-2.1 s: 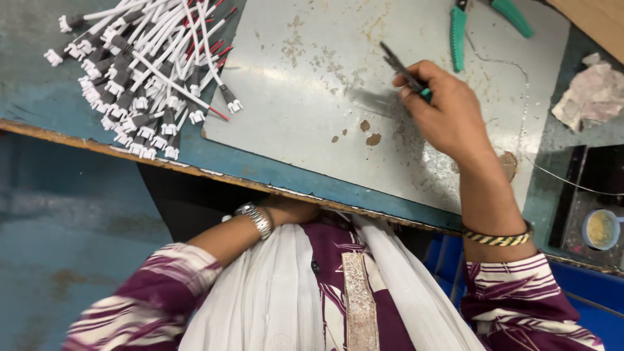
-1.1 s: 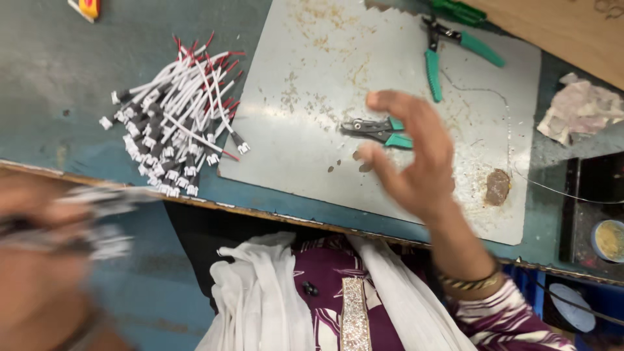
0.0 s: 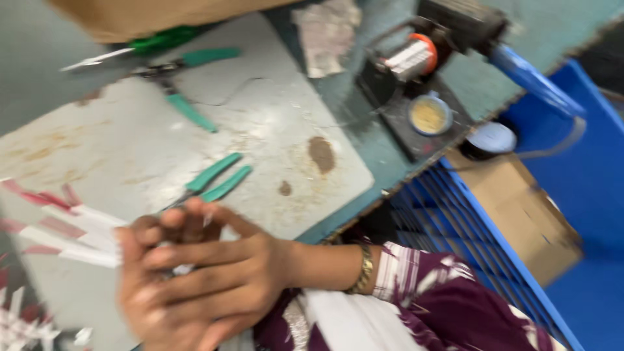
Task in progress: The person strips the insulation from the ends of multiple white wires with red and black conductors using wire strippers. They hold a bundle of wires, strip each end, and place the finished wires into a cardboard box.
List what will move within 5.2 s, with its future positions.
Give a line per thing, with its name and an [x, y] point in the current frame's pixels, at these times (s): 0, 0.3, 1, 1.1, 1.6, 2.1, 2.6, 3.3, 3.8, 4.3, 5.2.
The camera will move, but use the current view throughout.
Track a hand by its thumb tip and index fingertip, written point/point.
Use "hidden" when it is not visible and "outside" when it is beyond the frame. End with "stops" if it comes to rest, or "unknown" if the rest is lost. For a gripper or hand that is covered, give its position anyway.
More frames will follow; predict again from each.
small bundle of white wires with connectors: [97, 242] [195, 225] [282, 262] [285, 263] [289, 282] [281, 277] [281, 279] [281, 273] [279, 273] [269, 277] [254, 290]
left hand: [185, 236]/[219, 243] [208, 217]/[232, 211] [288, 252]/[305, 255] [292, 248]/[311, 256] [280, 250]/[306, 248] [279, 246]/[292, 245] [287, 252]/[296, 247] [303, 249]/[308, 254] [296, 251]/[304, 247] [281, 252]/[287, 249] [273, 260]/[278, 253]
right hand: [212, 228]/[235, 233] [258, 279]/[254, 199] [244, 246]/[223, 245] [231, 221]/[191, 221] [225, 229]/[221, 244] [277, 182]/[266, 169] [264, 191]/[246, 169] [285, 247]/[268, 227] [285, 245]/[269, 225] [299, 220]/[285, 211] [249, 203]/[224, 169]

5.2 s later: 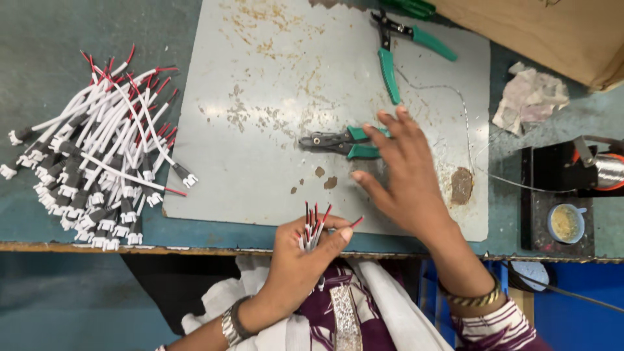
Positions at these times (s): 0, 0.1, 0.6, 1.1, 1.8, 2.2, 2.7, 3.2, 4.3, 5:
green-handled wire stripper: [348, 142] [349, 145] [457, 136] [400, 240] [360, 250] [360, 249] [362, 248] [361, 249] [356, 253] [355, 247]
small bundle of white wires with connectors: [311, 246] [310, 246] [310, 250] [305, 249] [307, 242] [310, 242] [311, 239] [312, 238] [312, 233] [313, 253]
left hand: [346, 235]/[349, 231] [346, 240]/[348, 236] [347, 250]/[347, 246] [342, 242]/[343, 242] [348, 231]/[353, 228] [349, 229]/[353, 226] [350, 229]/[352, 227] [350, 229]/[350, 227] [344, 224]/[343, 217] [342, 233]/[338, 217]
right hand: [357, 176]/[367, 135] [349, 169]/[353, 123] [466, 143]/[438, 116] [378, 269]/[376, 222] [354, 281]/[346, 220] [354, 277]/[352, 218] [356, 277]/[350, 215] [357, 270]/[347, 223] [357, 286]/[334, 239] [349, 275]/[342, 223]

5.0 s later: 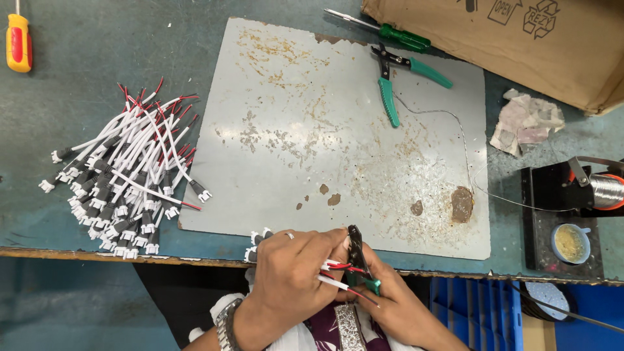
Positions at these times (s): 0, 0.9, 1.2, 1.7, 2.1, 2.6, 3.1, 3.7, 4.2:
green-handled wire stripper: [360, 265] [365, 264] [366, 264] [365, 266] [364, 271] [373, 271] [370, 265] [371, 271] [362, 265]
small bundle of white wires with connectors: [317, 267] [315, 260] [314, 258] [314, 252] [314, 244] [321, 242] [317, 246] [317, 238] [321, 238]
left hand: [345, 248]/[341, 233] [340, 253]/[344, 242] [342, 253]/[345, 241] [345, 245]/[355, 240] [348, 239]/[354, 238] [355, 237]/[356, 240] [353, 239]/[356, 238] [349, 230]/[352, 223] [352, 232]/[346, 218]
right hand: [354, 293]/[347, 241] [363, 289]/[345, 255] [365, 287]/[352, 260] [364, 290]/[344, 258] [369, 302]/[341, 265] [372, 302]/[350, 259] [369, 295]/[352, 241] [372, 300]/[349, 255] [365, 297]/[344, 234]

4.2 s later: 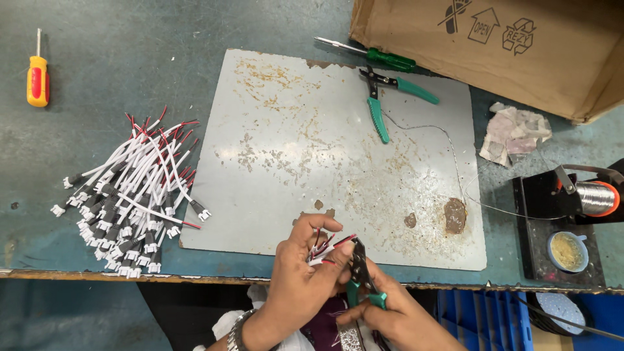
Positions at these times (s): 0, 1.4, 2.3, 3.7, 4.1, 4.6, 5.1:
green-handled wire stripper: [362, 280] [372, 273] [373, 276] [370, 274] [403, 269] [364, 284] [359, 289]
small bundle of white wires with connectors: [318, 253] [316, 262] [317, 264] [316, 263] [300, 260] [302, 267] [304, 270]
left hand: [347, 246]/[341, 232] [351, 249]/[353, 247] [350, 253]/[353, 248] [351, 251]/[358, 249] [336, 246]/[338, 242] [340, 257]/[346, 247] [340, 254]/[342, 243]
right hand: [366, 312]/[343, 249] [369, 296]/[352, 259] [371, 302]/[356, 249] [368, 304]/[345, 256] [397, 305]/[377, 256] [369, 318]/[348, 254] [366, 324]/[342, 264]

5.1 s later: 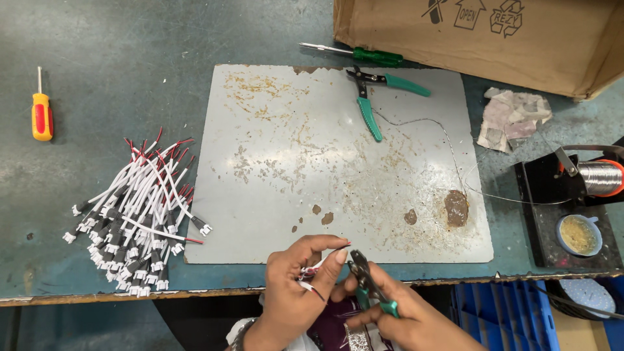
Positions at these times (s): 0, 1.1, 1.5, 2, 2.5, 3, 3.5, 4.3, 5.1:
green-handled wire stripper: [369, 289] [379, 280] [380, 279] [399, 269] [380, 276] [382, 274] [383, 275] [390, 281] [381, 281]
small bundle of white wires with connectors: [308, 275] [321, 279] [321, 279] [314, 265] [323, 275] [324, 274] [325, 275] [326, 256] [321, 262]
left hand: [342, 256]/[345, 245] [357, 264]/[349, 261] [358, 265]/[354, 260] [350, 263]/[356, 259] [357, 262]/[357, 253] [357, 264]/[356, 249] [357, 265]/[356, 253] [354, 248]/[357, 237] [356, 250]/[367, 242]
right hand: [379, 324]/[350, 265] [375, 301]/[352, 263] [377, 302]/[355, 266] [396, 297]/[374, 267] [389, 310]/[368, 251] [389, 305]/[363, 252] [381, 297]/[359, 260] [385, 311]/[366, 283] [383, 313]/[357, 278]

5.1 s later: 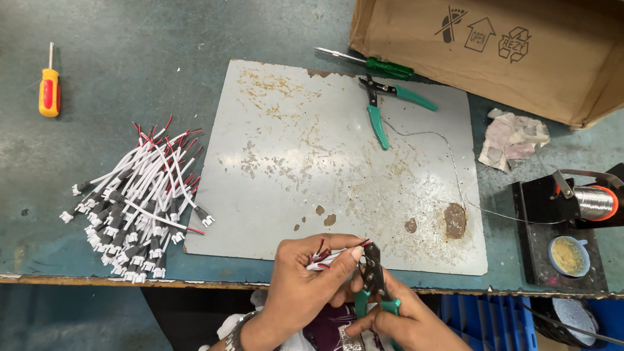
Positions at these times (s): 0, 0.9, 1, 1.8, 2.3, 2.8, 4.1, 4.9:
small bundle of white wires with connectors: [320, 262] [322, 273] [322, 272] [322, 279] [323, 279] [324, 281] [312, 270] [321, 273]
left hand: [356, 253]/[367, 247] [360, 259]/[353, 250] [357, 255]/[353, 247] [360, 260]/[353, 260] [362, 260]/[355, 254] [363, 261]/[357, 252] [345, 252]/[344, 239] [354, 255]/[350, 249]
right hand: [374, 320]/[351, 283] [375, 306]/[362, 252] [379, 308]/[364, 251] [375, 311]/[360, 254] [374, 307]/[355, 258] [369, 305]/[355, 266] [389, 320]/[364, 271] [383, 312]/[359, 252]

